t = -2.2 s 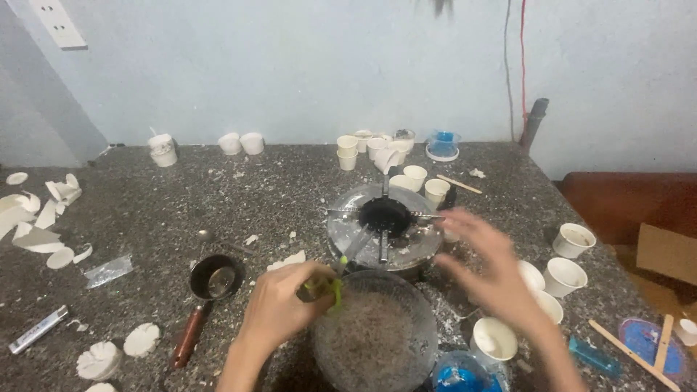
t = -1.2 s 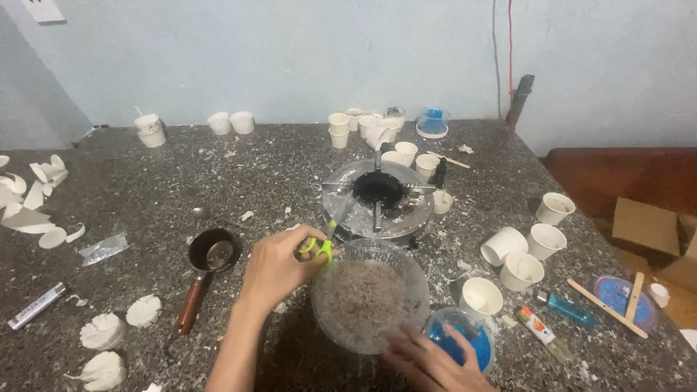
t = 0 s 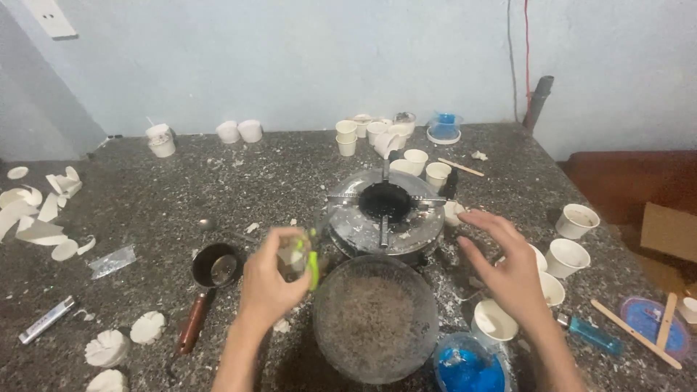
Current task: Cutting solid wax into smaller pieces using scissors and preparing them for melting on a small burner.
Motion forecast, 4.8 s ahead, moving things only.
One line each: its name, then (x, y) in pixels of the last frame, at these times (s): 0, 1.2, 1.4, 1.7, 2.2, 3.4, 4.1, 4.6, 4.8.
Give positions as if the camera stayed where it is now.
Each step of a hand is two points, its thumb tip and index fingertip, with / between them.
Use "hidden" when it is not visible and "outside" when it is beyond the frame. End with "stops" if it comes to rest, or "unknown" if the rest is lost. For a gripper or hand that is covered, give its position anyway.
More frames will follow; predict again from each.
green-handled scissors: (310, 253) (308, 251) (289, 239) (266, 228) (270, 231) (418, 377) outside (442, 384) (427, 372)
left hand: (312, 267)/(306, 240) (306, 273)/(304, 242) (286, 260)/(279, 230) (262, 256)/(254, 226) (256, 251)/(257, 230) (396, 390)/(422, 368) outside (413, 387)/outside (414, 383)/(419, 383)
right hand: (461, 242)/(459, 215) (441, 259)/(443, 232) (444, 257)/(446, 231) (447, 257)/(448, 230) (502, 236)/(510, 216) (532, 230)/(535, 211) (647, 342)/(647, 317) (632, 383)/(625, 356) (623, 386)/(612, 353)

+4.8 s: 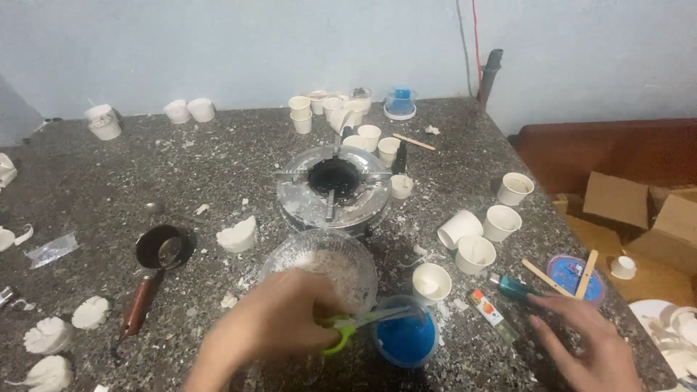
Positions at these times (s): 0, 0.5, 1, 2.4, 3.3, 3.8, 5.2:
green-handled scissors: (352, 323) (358, 337) (389, 349) (317, 247) (290, 183) (288, 181) (293, 184)
orange and white lighter: (492, 314) (492, 314) (492, 314) (492, 314) (487, 306) (507, 260) (366, 161)
small chunk of blue fuel gel: hidden hidden hidden (361, 207) (311, 142) (307, 136) (313, 141)
left hand: (339, 334)/(344, 334) (335, 352)/(318, 355) (376, 357)/(370, 346) (306, 275)/(315, 255) (289, 203)/(281, 176) (291, 199)/(279, 174) (294, 204)/(286, 179)
right hand: (534, 325)/(528, 298) (526, 329)/(522, 308) (534, 339)/(528, 315) (542, 336)/(537, 314) (486, 321)/(491, 302) (505, 278)/(504, 263) (357, 154)/(350, 157)

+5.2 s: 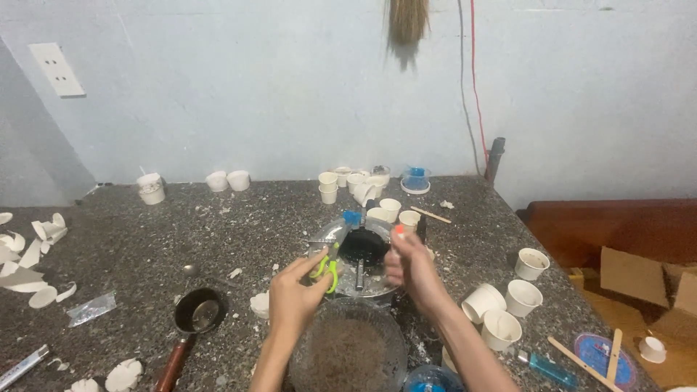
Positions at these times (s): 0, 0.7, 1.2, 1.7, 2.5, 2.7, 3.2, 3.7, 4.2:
green-handled scissors: (332, 256) (336, 258) (337, 259) (333, 255) (262, 302) (244, 341) outside stops
orange and white lighter: (401, 237) (371, 247) (371, 246) (520, 301) outside outside stops
small chunk of blue fuel gel: (352, 218) (355, 218) (357, 220) (351, 226) (373, 264) stops
left hand: (332, 275)/(326, 250) (340, 276)/(331, 252) (339, 280)/(333, 255) (329, 274)/(327, 255) (262, 318)/(256, 297) (251, 365)/(236, 342) outside/(203, 389) outside (170, 386)/(149, 374)
right hand: (393, 231)/(385, 233) (371, 234)/(376, 255) (371, 230)/(375, 255) (535, 274)/(505, 306) (534, 389)/outside outside/(546, 381) outside outside outside

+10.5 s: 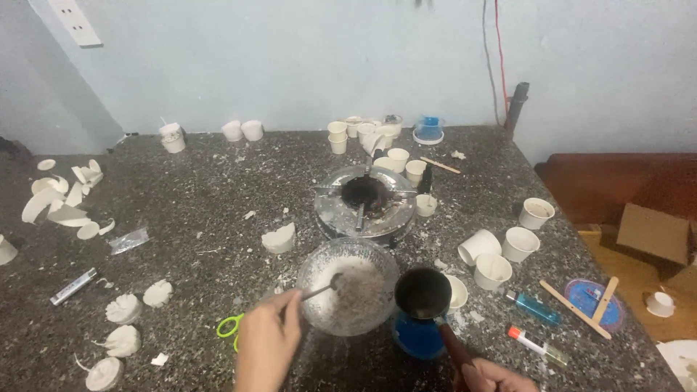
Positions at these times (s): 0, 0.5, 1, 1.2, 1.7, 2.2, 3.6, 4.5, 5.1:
small black pot with wooden handle: hidden (425, 277) (429, 279) (423, 279) (377, 279) (388, 280) (357, 293) (364, 280) (360, 272)
small metal spoon: (317, 292) (340, 294) (338, 287) (331, 286) (342, 274) (313, 283) (327, 299) (305, 290) (306, 294)
left hand: (296, 298)/(304, 293) (328, 299)/(335, 330) (321, 303)/(333, 292) (314, 299)/(322, 289) (317, 300)/(322, 283) (294, 293)/(301, 295) (306, 311)/(323, 300) (287, 319)/(283, 302) (276, 322)/(276, 307)

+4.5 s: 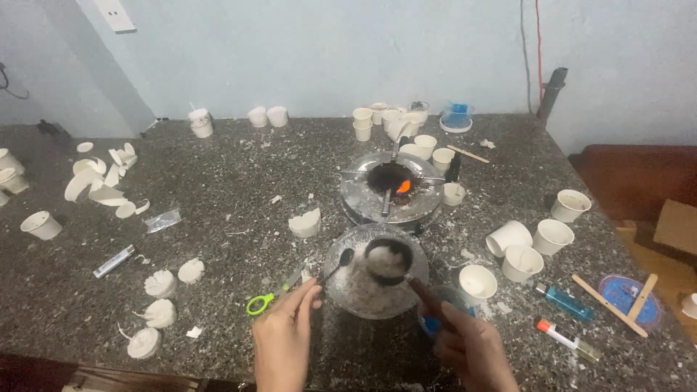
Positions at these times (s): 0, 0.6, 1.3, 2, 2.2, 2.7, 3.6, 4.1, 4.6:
small black pot with wooden handle: (391, 265) (388, 256) (421, 217) (394, 178) stops
small metal spoon: (333, 271) (333, 276) (334, 291) (365, 285) stops
left hand: (316, 298)/(313, 281) (306, 300)/(305, 286) (305, 310)/(306, 296) (279, 293)/(280, 274) (285, 297)/(281, 276) (291, 299)/(286, 277) (301, 299)/(305, 276) (314, 253)/(314, 236) (315, 250)/(314, 228)
right hand: (447, 305)/(419, 313) (446, 313)/(418, 317) (477, 269)/(471, 294) (427, 194)/(411, 205) (428, 199)/(411, 210) (426, 208)/(429, 219) (421, 218)/(427, 229) (414, 222)/(424, 227) (408, 221)/(421, 222)

